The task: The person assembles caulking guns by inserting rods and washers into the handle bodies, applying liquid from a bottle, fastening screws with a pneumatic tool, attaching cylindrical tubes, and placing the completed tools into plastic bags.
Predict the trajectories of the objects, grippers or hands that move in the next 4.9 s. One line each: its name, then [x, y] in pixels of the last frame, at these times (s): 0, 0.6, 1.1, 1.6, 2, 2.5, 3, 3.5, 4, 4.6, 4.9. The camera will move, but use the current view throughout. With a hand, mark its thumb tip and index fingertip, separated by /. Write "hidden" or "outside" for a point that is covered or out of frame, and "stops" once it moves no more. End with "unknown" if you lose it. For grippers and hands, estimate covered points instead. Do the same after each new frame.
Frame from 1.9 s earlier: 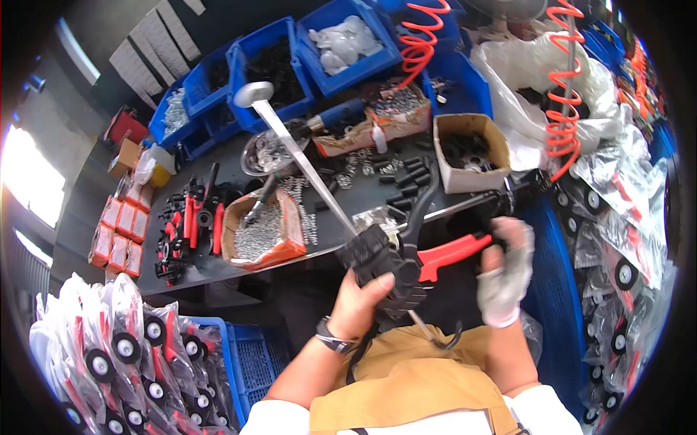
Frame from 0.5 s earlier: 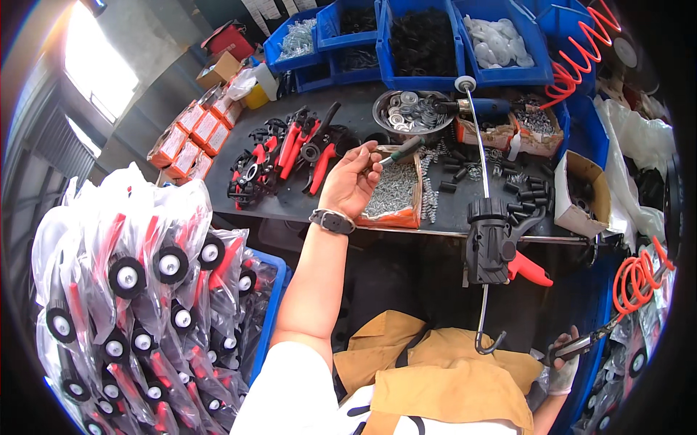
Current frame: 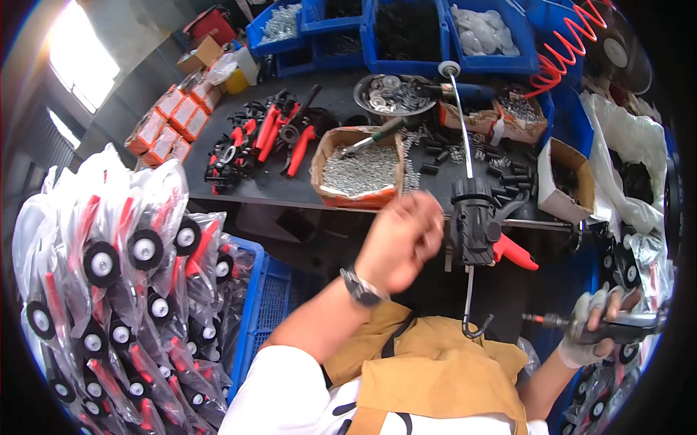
black pneumatic screwdriver: [615, 326] [560, 279] [566, 201] [542, 193] [569, 261] [568, 286] [590, 208] [560, 173] [579, 265] [578, 289] [579, 271]
left hand: [430, 199]/[432, 214] [448, 261]/[457, 273] [438, 237]/[434, 249] [467, 246]/[460, 244] [430, 244]/[447, 253] [443, 263]/[458, 285] [352, 186]/[349, 176] [359, 166]/[356, 162] [448, 261]/[438, 242] [455, 279]/[450, 260] [429, 224]/[424, 218]
right hand: [597, 363]/[634, 291] [531, 324]/[592, 224] [532, 185]/[568, 123] [509, 181]/[548, 127] [560, 292]/[608, 198] [541, 328]/[613, 242] [576, 208]/[606, 148] [534, 166]/[558, 130] [567, 327]/[629, 233] [545, 347]/[622, 252] [568, 314]/[614, 217]

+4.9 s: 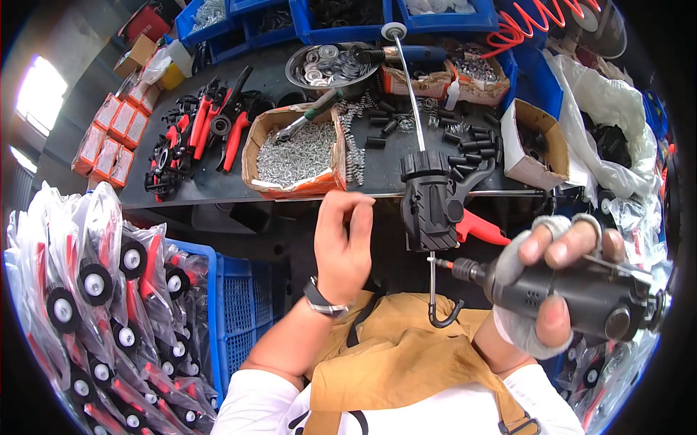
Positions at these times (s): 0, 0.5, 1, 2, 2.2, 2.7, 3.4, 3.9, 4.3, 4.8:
caulking gun body with red handle and plunger rod: [432, 202] [430, 203] [434, 205] [548, 306] [552, 313] [521, 348] [530, 372] [523, 385] [605, 366] [379, 166]
black pneumatic screwdriver: [572, 299] [541, 237] [573, 244] [565, 208] stops
black cylindrical tube: hidden hidden hidden hidden hidden outside outside [545, 434] [536, 378] [463, 264]
left hand: [379, 213]/[373, 205] [421, 205]/[408, 234] [424, 201]/[391, 157] [543, 315]/[577, 260] [549, 323]/[585, 270] [494, 337]/[539, 330] [507, 370]/[532, 375] [498, 388]/[536, 369] [567, 355]/[604, 341] [350, 181]/[389, 162]
right hand: [553, 336]/[613, 214] [506, 257]/[546, 187] [545, 241]/[561, 235] outside [400, 425]/[407, 425] [407, 432]/outside outside/[530, 430] [535, 419]/[546, 411] [508, 392]/[550, 359] [483, 319]/[510, 279]

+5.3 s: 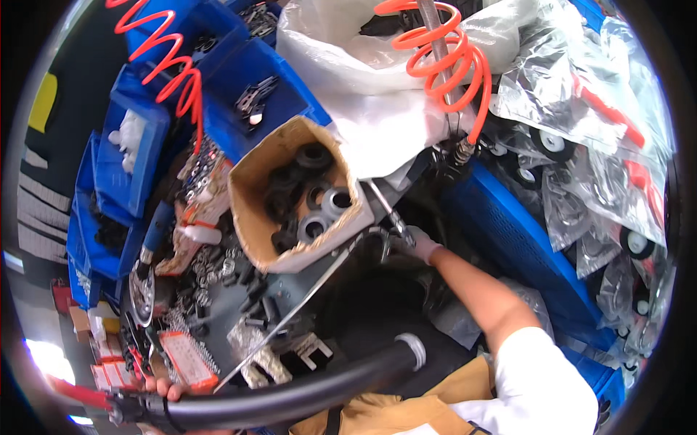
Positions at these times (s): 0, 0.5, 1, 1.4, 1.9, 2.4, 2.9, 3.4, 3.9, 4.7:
caulking gun body with red handle and plunger rod: [136, 408] [135, 397] [135, 388] [152, 387] [142, 399] [97, 420] outside outside [335, 419] hidden
black cylindrical tube: [300, 394] [377, 380] [274, 358] [295, 389] [288, 391] [243, 425] hidden hidden hidden [557, 306]
black ribbed end cap: hidden hidden [424, 320] [440, 392] [433, 405] [378, 379] hidden hidden hidden [449, 350]
left hand: [160, 434]/[139, 388] [142, 402]/[132, 365] [134, 400]/[136, 373] [149, 396]/[151, 371] [138, 403]/[143, 383] outside/[103, 399] outside outside/[293, 413] outside/[299, 388] [370, 148]/[376, 123]
right hand: [391, 241]/[391, 243] [395, 256]/[398, 255] [442, 349]/[426, 272] [445, 387]/[442, 410] [453, 420]/[426, 368] [373, 357]/[360, 360] outside [392, 405]/[376, 384] [379, 400]/[349, 338] [466, 350]/[501, 303]

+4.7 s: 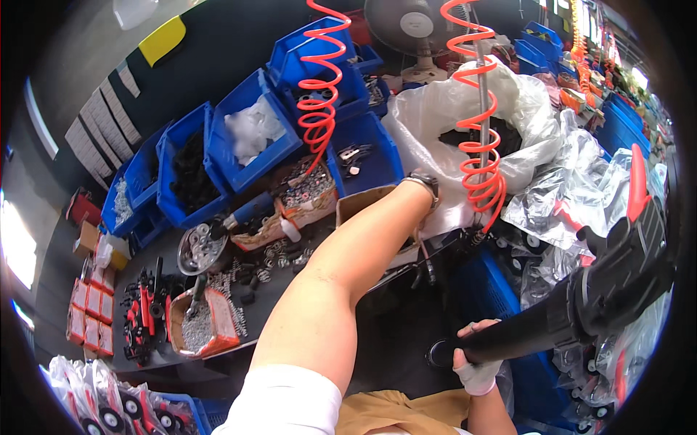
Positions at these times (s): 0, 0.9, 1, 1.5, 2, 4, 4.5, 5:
caulking gun body with red handle and plunger rod: [626, 266] [615, 259] [604, 235] [476, 224] [520, 191] hidden hidden hidden
black cylindrical tube: [517, 335] [519, 349] [525, 367] [515, 358] [533, 363] hidden hidden hidden
black ribbed end cap: [441, 353] [462, 377] [475, 411] hidden hidden [561, 207] stops
clear plastic bag: [449, 201] [434, 186] [437, 189] [456, 162] [502, 232] [557, 189] stops
caulking gun body with red handle: hidden hidden hidden hidden hidden [116, 358] [130, 326] [134, 407]
left hand: [420, 219]/[429, 204] [417, 139]/[422, 131] [416, 140]/[424, 127] [442, 162]/[507, 113] [472, 271]/[456, 262] [167, 346]/[157, 345] [133, 337]/[132, 335] [164, 400]/[144, 389]
right hand: [452, 356]/[481, 327] [471, 381]/[496, 344] [486, 408]/[498, 372] [514, 428]/[520, 366] [541, 428]/[508, 411] unknown

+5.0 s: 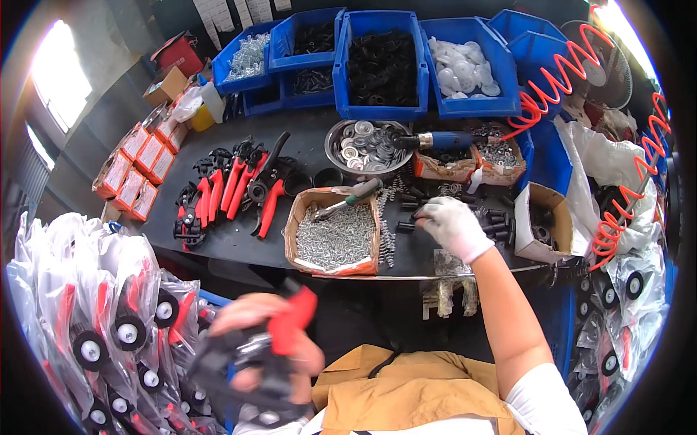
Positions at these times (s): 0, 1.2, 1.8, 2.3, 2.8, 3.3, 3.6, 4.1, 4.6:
caulking gun body with red handle: [253, 353] [430, 279] [454, 262] [471, 255] [476, 260] [500, 279] [493, 290] [499, 341] [510, 311]
silver metal release plate: hidden hidden hidden hidden [540, 137] [502, 300] [498, 318] [484, 342] [479, 313]
left hand: [297, 337]/[266, 315] [425, 287]/[422, 267] [449, 296]/[439, 268] [436, 271]/[444, 249] [443, 275]/[448, 253] [477, 290]/[473, 269] [480, 325]/[474, 280] [480, 356]/[488, 323] [484, 315]/[487, 297]
right hand: [426, 224]/[429, 218] [461, 200]/[466, 197] [460, 287]/[469, 275] [537, 163]/[538, 168] [541, 155]/[545, 157] [511, 302]/[502, 300] [504, 314]/[499, 311] [494, 351]/[500, 324] [524, 328]/[537, 296]

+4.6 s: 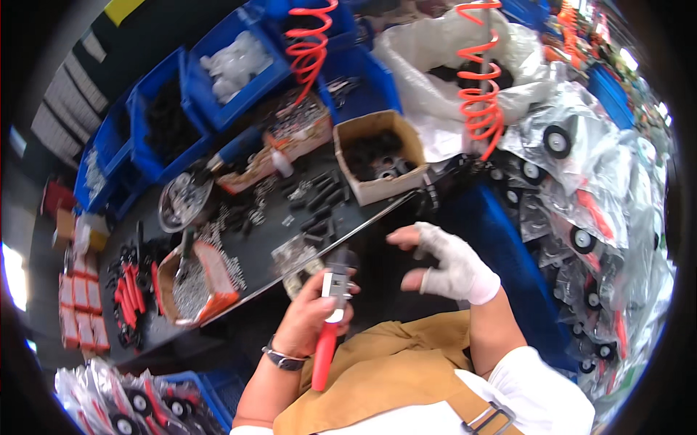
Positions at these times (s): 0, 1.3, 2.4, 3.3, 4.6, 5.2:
caulking gun body with red handle: [335, 291] [323, 245] [227, 273] [174, 304] [147, 262] [245, 231]
silver metal release plate: [335, 294] [322, 245] [238, 277] [197, 318] hidden hidden
hooked steel rod: hidden [489, 180] [384, 267] [266, 343] [242, 348] [320, 355]
left hand: [331, 299]/[346, 269] [318, 262]/[323, 224] [240, 288]/[221, 256] [171, 341]/[165, 298] [190, 291]/[134, 265] [283, 282]/[224, 293]
right hand: [409, 281]/[402, 239] [475, 185]/[493, 166] [498, 309]/[498, 300] [263, 159]/[269, 157] [184, 212]/[169, 174] [284, 258]/[291, 207]

